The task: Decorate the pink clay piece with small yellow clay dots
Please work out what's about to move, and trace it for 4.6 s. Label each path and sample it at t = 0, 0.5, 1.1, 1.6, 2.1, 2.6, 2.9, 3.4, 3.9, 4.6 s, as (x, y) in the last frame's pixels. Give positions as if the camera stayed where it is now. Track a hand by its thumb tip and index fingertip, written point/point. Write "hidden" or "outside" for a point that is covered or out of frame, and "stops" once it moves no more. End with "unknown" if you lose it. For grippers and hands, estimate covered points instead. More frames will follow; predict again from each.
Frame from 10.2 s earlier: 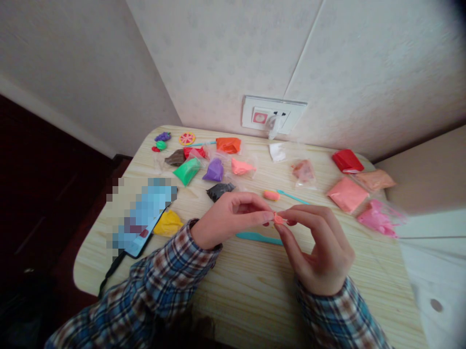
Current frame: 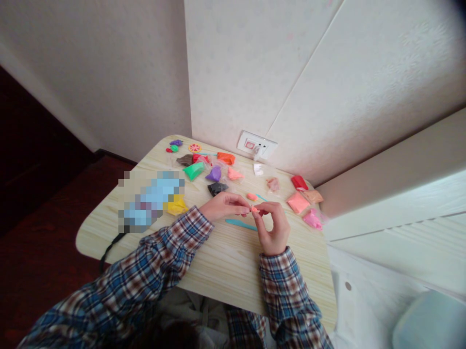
small pink clay piece: (253, 209) (253, 210) (251, 207) (239, 212) stops
thin blue sculpting tool: (262, 198) (262, 198) (262, 198) (263, 195) (265, 203) (272, 196) (274, 196) (274, 196) (273, 202) (272, 200)

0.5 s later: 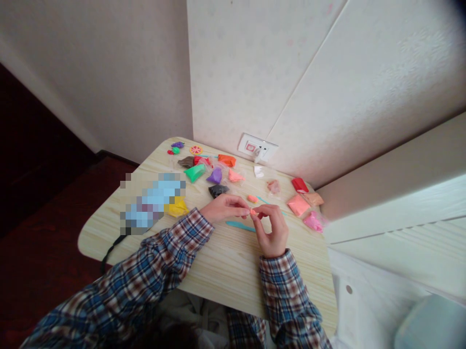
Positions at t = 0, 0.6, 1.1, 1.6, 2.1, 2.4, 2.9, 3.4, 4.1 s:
small pink clay piece: (253, 212) (251, 209) (240, 214) stops
thin blue sculpting tool: (263, 201) (263, 201) (263, 198) (266, 205) (273, 198) (275, 198) (275, 198) (273, 205) (272, 202)
left hand: (251, 212)/(255, 208) (246, 204)/(248, 199) (243, 207)/(241, 207) (234, 205)/(240, 206) (234, 209)/(240, 209) (234, 207)/(241, 208) (234, 209)/(242, 210) (230, 211)/(239, 210) (241, 212)/(245, 202)

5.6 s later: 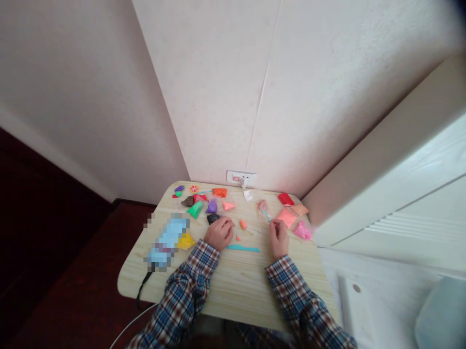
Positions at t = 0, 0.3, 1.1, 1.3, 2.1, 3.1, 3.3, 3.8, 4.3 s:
thin blue sculpting tool: (267, 217) (256, 245) (269, 219) (266, 218) (267, 207) (260, 211) (260, 211) (251, 219) (260, 217)
blue plastic clay knife: (244, 248) (244, 248) (257, 213) (255, 213) (252, 215) stops
left hand: (238, 231)/(239, 221) (238, 228)/(238, 218) (245, 228)/(247, 218) (248, 229)/(247, 223) (244, 225)/(243, 223) (244, 246)/(241, 237) (241, 238)/(240, 238) (244, 235)/(242, 236) (244, 227)/(240, 221)
right hand: (267, 223)/(270, 216) (251, 249)/(251, 238) (268, 217)/(268, 220) (264, 218)/(264, 221) (272, 211)/(269, 208) (266, 214)/(263, 212) (266, 214)/(263, 213) (258, 219)/(255, 219) (258, 217)/(257, 218)

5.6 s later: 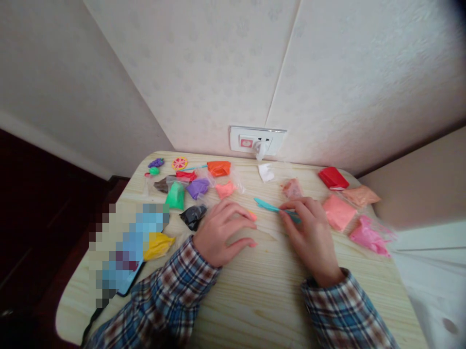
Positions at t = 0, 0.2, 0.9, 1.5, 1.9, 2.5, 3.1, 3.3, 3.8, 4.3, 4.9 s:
small pink clay piece: (253, 244) (252, 243) (197, 218) (133, 196) stops
thin blue sculpting tool: (277, 209) (277, 209) (278, 205) (281, 207) (279, 206) (277, 210) (278, 211) (278, 210) (284, 206) (294, 220) (301, 226)
bag of yellow clay: (158, 245) (158, 245) (158, 245) (158, 245) (158, 245) (162, 249) (166, 252) (205, 244) (228, 215) (257, 219) (265, 209)
left hand: (255, 236)/(256, 225) (255, 253)/(255, 239) (199, 223)/(199, 220) (134, 197)/(136, 187) (130, 199)/(135, 194) (190, 213)/(192, 203) (166, 260)/(172, 243) (206, 252)/(210, 231) (233, 213)/(227, 219) (250, 214)/(258, 223) (258, 223)/(266, 218)
right hand: (282, 212)/(279, 211) (283, 212)/(280, 211) (287, 210)/(285, 209) (289, 210)/(286, 209) (287, 209)/(285, 209) (282, 212)/(279, 210) (282, 212)/(280, 210) (282, 211)/(280, 210) (293, 211)/(291, 209) (266, 224)/(267, 228) (269, 223)/(271, 234)

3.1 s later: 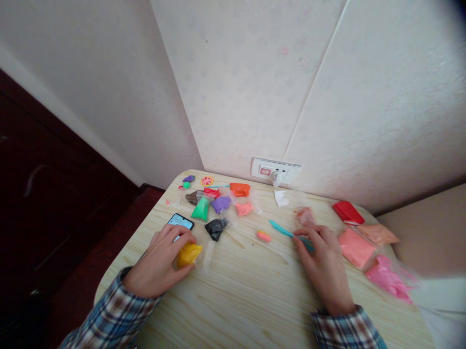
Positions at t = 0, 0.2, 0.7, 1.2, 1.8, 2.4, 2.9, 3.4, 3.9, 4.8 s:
thin blue sculpting tool: (293, 236) (293, 235) (298, 230) (306, 243) (313, 250) (287, 264) (286, 260) (302, 262) (317, 255) (295, 241)
bag of yellow clay: (189, 254) (227, 249) (247, 230) (272, 237) (280, 229) (280, 235) (276, 234) (273, 237) (275, 243) (267, 239)
left hand: (189, 261)/(196, 247) (227, 257)/(233, 239) (252, 228)/(245, 233) (266, 232)/(273, 241) (273, 241)/(280, 237) (275, 243)/(276, 245) (271, 243)/(273, 248) (259, 244)/(267, 237) (285, 273)/(282, 231) (265, 242)/(274, 236)
right hand: (296, 237)/(295, 235) (296, 236)/(295, 235) (307, 236)/(305, 235) (280, 242)/(280, 248) (283, 243)/(284, 254) (275, 250)/(280, 263) (277, 249)/(277, 257) (282, 250)/(283, 261) (291, 248)/(288, 258) (287, 246)/(285, 242)

